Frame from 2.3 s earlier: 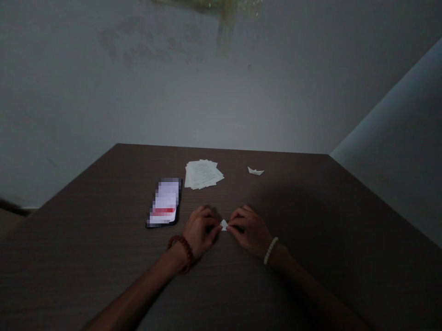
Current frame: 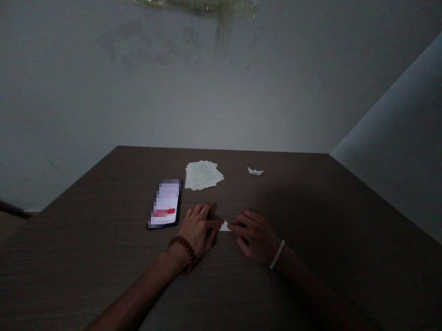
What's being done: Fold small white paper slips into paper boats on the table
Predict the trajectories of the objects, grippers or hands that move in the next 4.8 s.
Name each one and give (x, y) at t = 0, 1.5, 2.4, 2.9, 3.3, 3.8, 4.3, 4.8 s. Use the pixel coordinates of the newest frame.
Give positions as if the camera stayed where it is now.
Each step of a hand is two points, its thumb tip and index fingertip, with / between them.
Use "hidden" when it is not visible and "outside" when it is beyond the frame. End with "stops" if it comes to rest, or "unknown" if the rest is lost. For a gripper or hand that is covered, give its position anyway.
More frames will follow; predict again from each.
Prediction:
left hand: (218, 226)/(226, 222) (213, 232)/(223, 229) (213, 225)/(218, 223) (218, 225)/(216, 224) (219, 227)/(221, 227) (221, 225)/(219, 231) (222, 223)/(223, 220) (223, 224)/(227, 221)
right hand: (239, 236)/(229, 230) (235, 242)/(225, 233) (236, 239)/(228, 237) (230, 231)/(231, 232) (229, 228)/(226, 220) (230, 223)/(231, 226) (230, 222)/(232, 227) (232, 221)/(229, 212)

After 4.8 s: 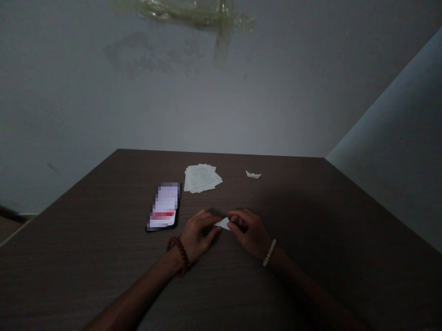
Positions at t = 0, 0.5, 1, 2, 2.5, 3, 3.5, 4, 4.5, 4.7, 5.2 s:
left hand: (221, 227)/(226, 223) (221, 227)/(226, 225) (220, 226)/(226, 222) (220, 229)/(226, 226) (217, 233)/(223, 234) (219, 237)/(223, 237) (222, 234)/(222, 230) (219, 235)/(222, 232) (225, 232)/(225, 232) (225, 229)/(225, 234) (223, 231)/(215, 241)
right hand: (230, 223)/(227, 215) (226, 232)/(223, 226) (226, 227)/(221, 221) (225, 228)/(221, 225) (229, 232)/(222, 228) (228, 233)/(224, 231) (226, 234)/(224, 229) (226, 230)/(227, 228) (230, 224)/(230, 227) (229, 224)/(231, 227) (226, 227)/(228, 231)

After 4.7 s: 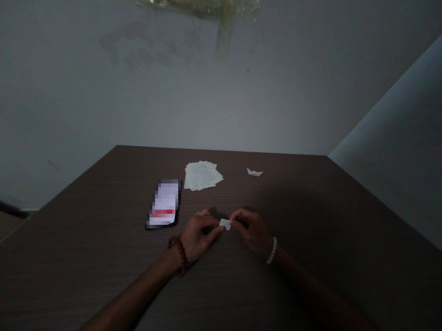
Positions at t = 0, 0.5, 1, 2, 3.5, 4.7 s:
left hand: (225, 227)/(226, 232) (224, 229)/(215, 240) (224, 227)/(219, 237) (224, 229)/(221, 235) (222, 228)/(214, 237) (221, 230)/(220, 232)
right hand: (230, 222)/(232, 225) (226, 226)/(228, 229) (226, 226)/(228, 231) (227, 226)/(228, 232) (226, 226)/(228, 231) (224, 231)/(222, 227)

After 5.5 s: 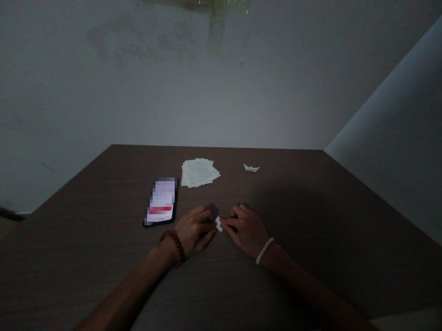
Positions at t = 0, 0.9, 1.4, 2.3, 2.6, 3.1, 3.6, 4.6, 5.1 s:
left hand: (215, 229)/(216, 233) (215, 232)/(217, 233) (215, 234)/(219, 231) (218, 225)/(219, 222) (218, 227)/(219, 220) (216, 227)/(218, 222) (220, 226)/(215, 233) (218, 222)/(222, 226) (220, 224)/(224, 222)

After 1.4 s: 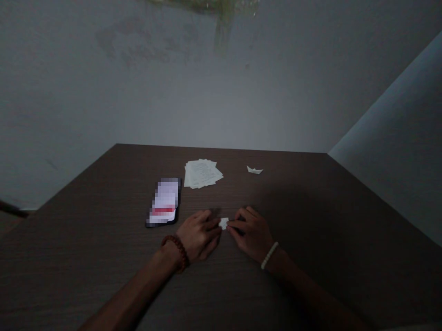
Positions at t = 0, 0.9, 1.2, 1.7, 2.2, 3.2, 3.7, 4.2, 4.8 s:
left hand: (218, 237)/(222, 234) (221, 228)/(222, 224) (221, 229)/(222, 223) (219, 229)/(221, 224) (224, 229)/(218, 236) (222, 225)/(225, 229) (223, 227)/(227, 225) (219, 223)/(223, 225) (220, 226)/(222, 221)

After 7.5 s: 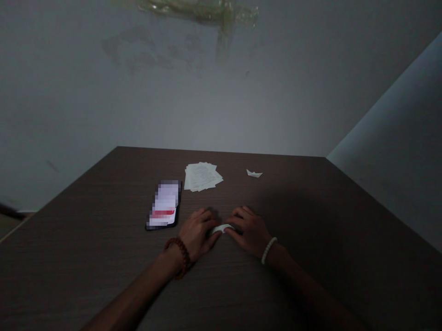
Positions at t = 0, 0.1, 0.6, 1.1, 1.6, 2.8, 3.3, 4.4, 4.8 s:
left hand: (219, 232)/(220, 228) (219, 232)/(219, 228) (221, 229)/(223, 231) (221, 229)/(224, 233) (220, 226)/(223, 233) (222, 227)/(224, 232) (219, 223)/(218, 230) (217, 228)/(218, 231) (213, 229)/(217, 230)

